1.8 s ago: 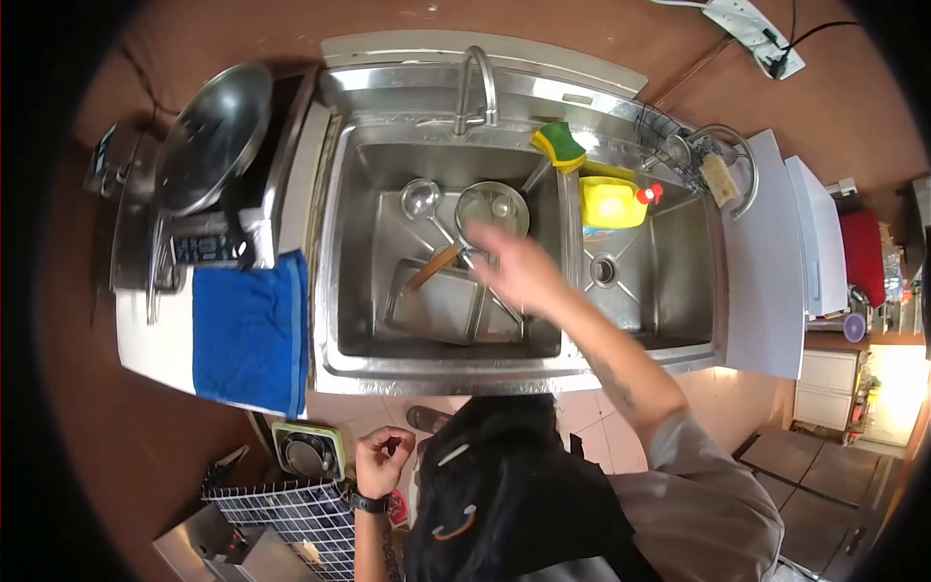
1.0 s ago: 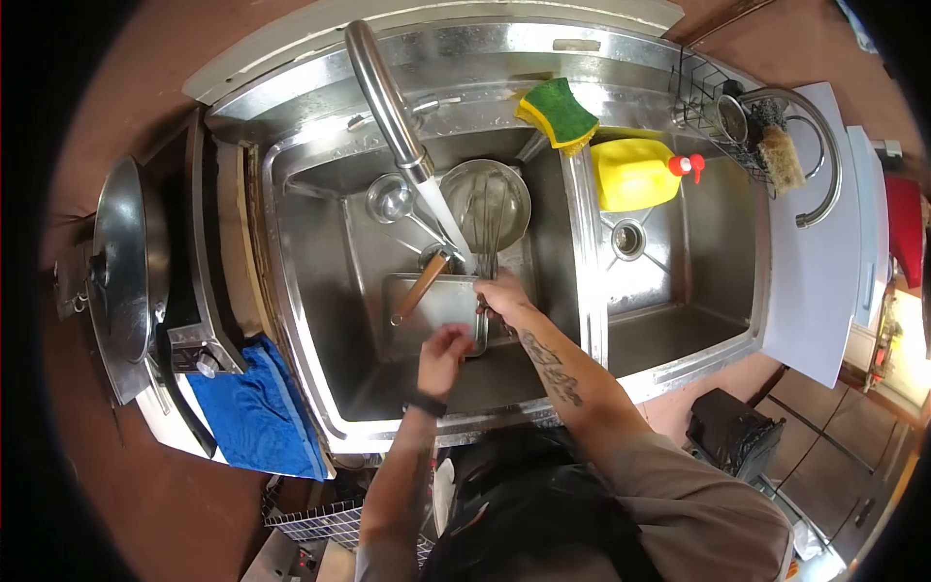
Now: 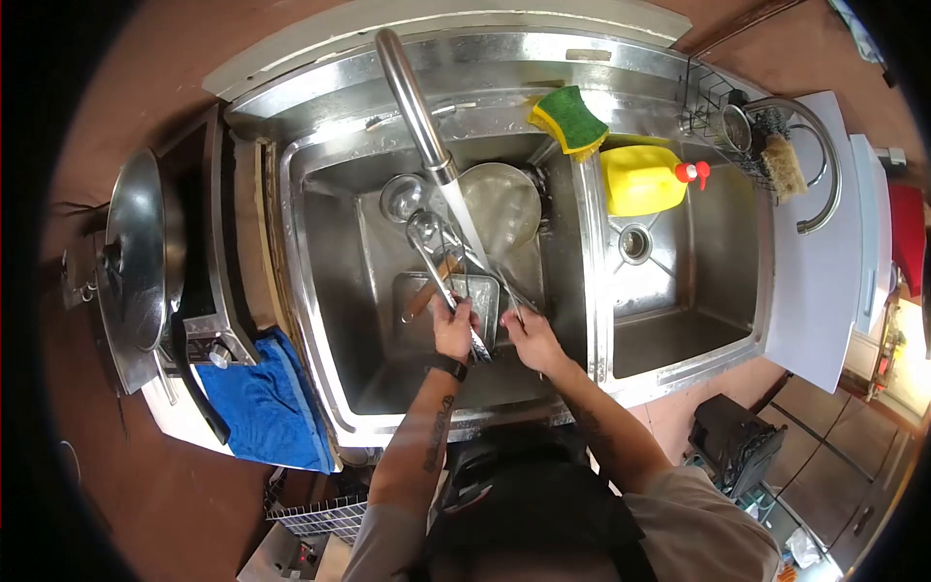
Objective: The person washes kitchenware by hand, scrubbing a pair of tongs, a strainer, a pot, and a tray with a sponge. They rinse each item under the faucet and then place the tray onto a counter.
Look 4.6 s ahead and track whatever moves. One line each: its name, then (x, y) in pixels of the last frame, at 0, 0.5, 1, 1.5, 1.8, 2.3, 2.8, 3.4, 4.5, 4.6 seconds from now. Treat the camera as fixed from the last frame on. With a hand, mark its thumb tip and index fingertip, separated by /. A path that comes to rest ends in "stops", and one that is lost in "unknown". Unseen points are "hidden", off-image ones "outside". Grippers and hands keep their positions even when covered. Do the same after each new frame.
metal tongs: (445, 285) (405, 306) (398, 322) (400, 325) (402, 323) (408, 324) (486, 292) (488, 263) (536, 273) (525, 296)
mesh strainer: (495, 221) (470, 250) (470, 252) (491, 262) (487, 248) (473, 252) hidden hidden (506, 228) (506, 228)
left hand: (468, 299)/(456, 297) (430, 313)/(420, 314) (425, 324)/(415, 326) (427, 328)/(417, 327) (431, 326)/(420, 327) (437, 325)/(427, 324) (489, 297)/(496, 291) (486, 267)/(471, 256) (524, 326)/(526, 335) (505, 345)/(501, 355)
right hand: (509, 321)/(508, 324) (508, 336)/(516, 349) (510, 339)/(526, 349) (524, 353)/(540, 362) (523, 339)/(536, 352) (521, 330)/(533, 341) (481, 266)/(479, 270) (489, 224)/(472, 243) (539, 237)/(522, 250) (537, 231)/(522, 246)

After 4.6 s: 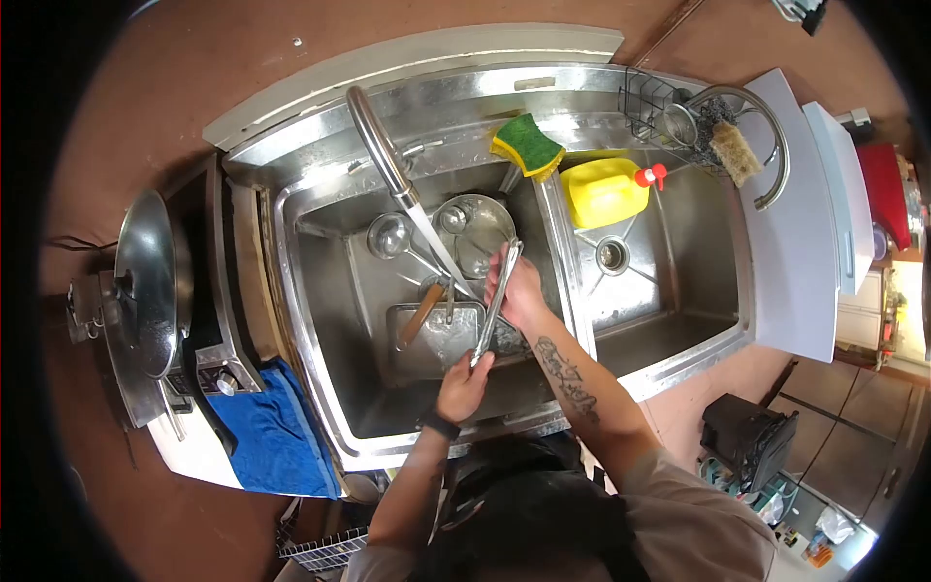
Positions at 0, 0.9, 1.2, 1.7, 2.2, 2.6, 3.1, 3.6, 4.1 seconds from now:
metal tongs: (496, 303) (418, 369) (426, 371) (408, 372) (417, 360) (475, 331) (539, 315) (550, 296) (521, 292)
yellow scouring cloth: (514, 157) (511, 139) (519, 166) (481, 184) (448, 162) (642, 200) (641, 189) (631, 237) (553, 259)
left hand: (488, 355)/(486, 367) (423, 424)/(435, 421) (428, 422)/(437, 422) (426, 414)/(437, 413) (437, 408)/(447, 408) (486, 380)/(493, 382) (549, 361)/(554, 364) (554, 346)/(556, 355) (533, 340)/(535, 346)
right hand: (506, 248)/(493, 263) (501, 150)/(516, 119) (528, 174)/(538, 147) (494, 181)/(489, 172) (464, 162)/(457, 147) (670, 187)/(657, 180) (660, 170)/(653, 171) (646, 234)/(637, 219) (574, 282)/(566, 253)

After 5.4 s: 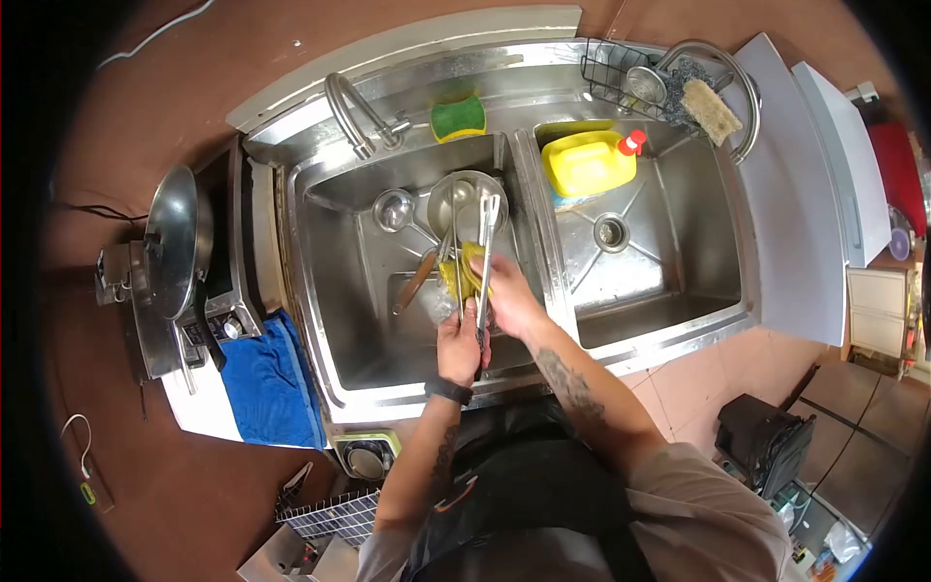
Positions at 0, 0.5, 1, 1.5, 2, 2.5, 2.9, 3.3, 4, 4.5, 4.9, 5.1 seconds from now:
metal tongs: (479, 274) (472, 268) (459, 260) (491, 281) (483, 263) (492, 277) (489, 245) (486, 253) (445, 251) (462, 294) (600, 271) (645, 223)
yellow scouring cloth: (463, 272) (473, 208) (454, 257) (534, 241) (474, 262) (488, 192) (477, 290) (484, 252) (482, 256) (512, 121) (549, 111) (543, 108)
left hand: (470, 302)/(486, 324) (464, 301)/(481, 325) (457, 299)/(472, 311) (474, 315)/(482, 323) (478, 321)/(491, 339) (479, 328)/(508, 345) (482, 306)/(478, 300) (486, 313)/(483, 316) (436, 273)/(450, 288) (451, 339)/(457, 353) (572, 303)/(559, 289) (589, 297)/(571, 271)
right hand: (477, 252)/(467, 254) (494, 179)/(477, 200) (470, 240)/(458, 241) (552, 225)/(524, 219) (484, 241)/(470, 253) (495, 186)/(482, 206) (485, 277)/(477, 270) (486, 228)/(473, 236) (497, 236)/(475, 233) (504, 107)/(498, 127) (530, 92)/(534, 99) (526, 91)/(526, 101)

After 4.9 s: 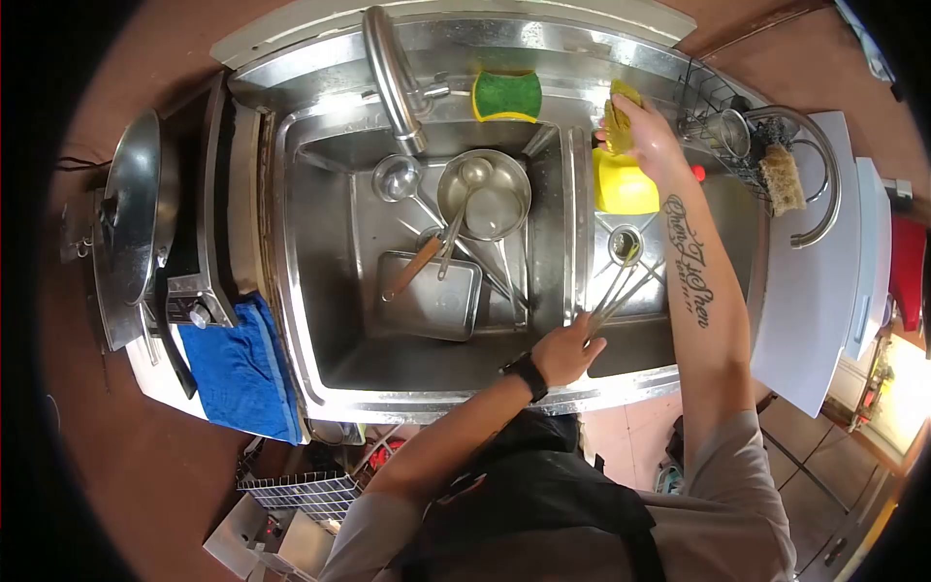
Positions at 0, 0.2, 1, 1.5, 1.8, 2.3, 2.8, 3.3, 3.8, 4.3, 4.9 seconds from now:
metal tongs: (620, 298) (670, 266) stops
mesh strainer: (493, 214) (493, 214) (503, 212) (438, 234) (420, 218) (504, 219) (496, 208) (496, 208) (496, 208) (496, 208) (484, 206)
yellow scouring cloth: (620, 119) (610, 110) (578, 115) stops
green and yellow sponge: (506, 96) (506, 96) (506, 96) (506, 96) (506, 96) (506, 96) (509, 132) (681, 196) (677, 196) (532, 206) (453, 239)
steel pot with wooden handle: (484, 195) (484, 195) (480, 195) (446, 197) (429, 193) (486, 209) (494, 209) stops
small steel ladle: (474, 175) (474, 175) (479, 179) (490, 217) (473, 228) (482, 186) hidden hidden hidden hidden (479, 192)
left hand: (599, 344)/(583, 320) (618, 342)/(600, 304) (471, 274)/(458, 278) (397, 283)/(386, 275) (364, 270)/(357, 260) (466, 288)/(457, 288) (445, 288)/(436, 268) (438, 261)/(439, 252) (455, 273)/(453, 263) (453, 263)/(446, 248) (458, 290)/(455, 282)
right hand: (612, 96)/(609, 102) (604, 90)/(594, 99) (499, 264)/(508, 252) (441, 274)/(435, 270) (423, 276)/(415, 268) (482, 246)/(487, 239) (532, 148)/(530, 112) (704, 181)/(692, 171) (696, 177)/(680, 173) (543, 168)/(529, 179) (454, 252)/(456, 238)

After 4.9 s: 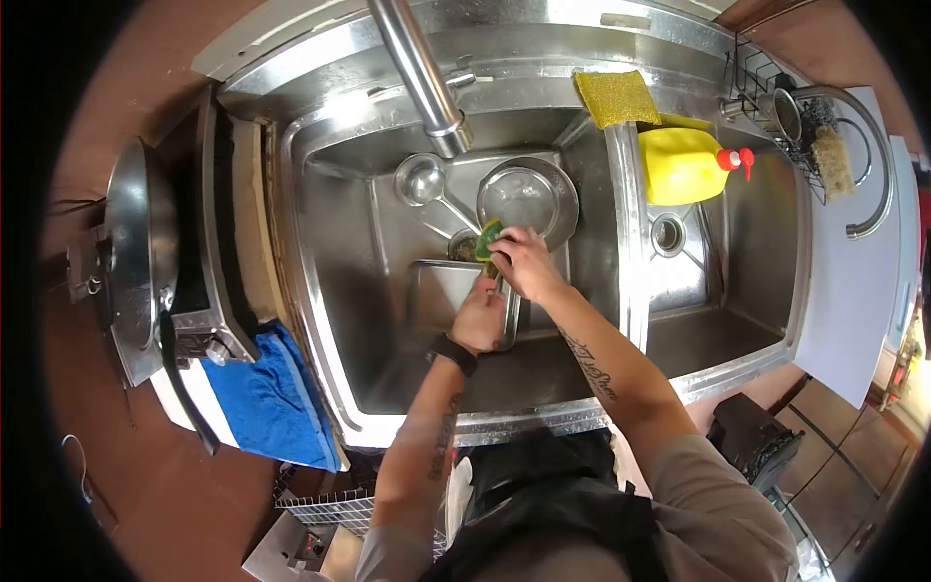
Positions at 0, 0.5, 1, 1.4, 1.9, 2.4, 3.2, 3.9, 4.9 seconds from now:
mesh strainer: (519, 204) (537, 177) (480, 165) (561, 183) (567, 190) (517, 194) (532, 240) (557, 280) (488, 251)
green and yellow sponge: (490, 243) (519, 249) (551, 330) (560, 190) (547, 229) (617, 236) (504, 255) (551, 199) (548, 283)
left hand: (501, 300)/(496, 291) (536, 316)/(539, 312) (493, 212)/(514, 214) (579, 264)/(586, 284) (560, 276)/(560, 291) (508, 277)/(490, 269) (541, 319)/(534, 293) (567, 355)/(563, 349) (432, 284)/(462, 244)
right hand: (494, 258)/(494, 243) (530, 223)/(523, 230) (549, 337)/(544, 338) (590, 197)/(607, 152) (572, 253)/(576, 238) (631, 253)/(623, 227) (544, 278)/(519, 252) (562, 250)/(549, 220) (566, 292)/(561, 259)

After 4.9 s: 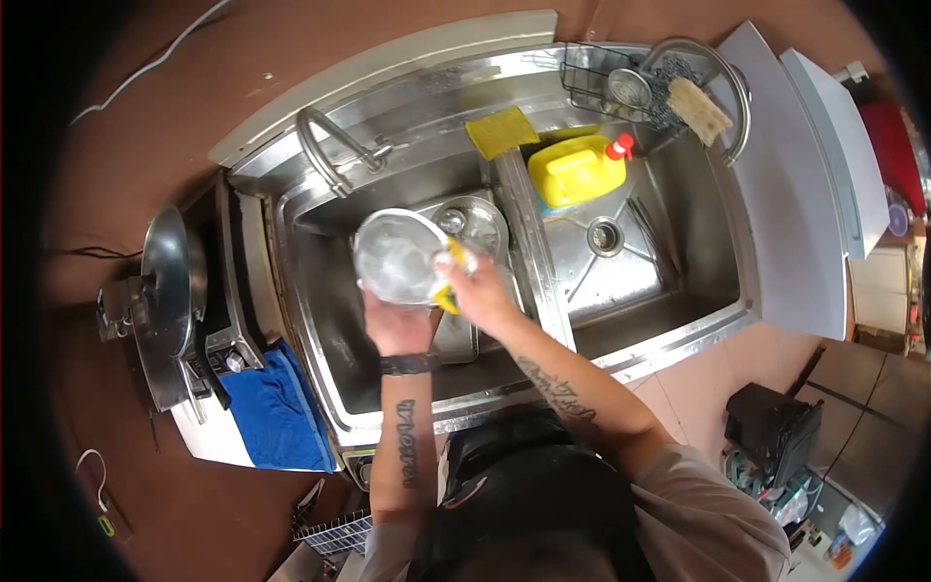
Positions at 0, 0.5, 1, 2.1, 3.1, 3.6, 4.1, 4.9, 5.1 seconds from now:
mesh strainer: (402, 258) (454, 210) (619, 234) (609, 237) stops
green and yellow sponge: (451, 275) (541, 302) (660, 295) (443, 269) (457, 253) (446, 225) (442, 221) (463, 282) (495, 323)
small steel ladle: (452, 223) (457, 218) (460, 216) (446, 229) (435, 240) (443, 234) (431, 236) (433, 277) (452, 253)
left hand: (365, 280)/(383, 254) (418, 234)/(434, 220) (481, 281)/(464, 284) (450, 321)/(462, 325) (478, 316)/(482, 323) (425, 324)/(423, 318) (444, 311)/(450, 325) (433, 269)/(442, 260) (432, 243)/(435, 240)
right hand: (436, 266)/(441, 250) (539, 302)/(535, 290) (662, 303)/(660, 286) (447, 260)/(437, 262) (465, 262)/(452, 246) (461, 240)/(440, 228) (442, 225)/(437, 223) (462, 291)/(460, 294) (499, 335)/(504, 337)

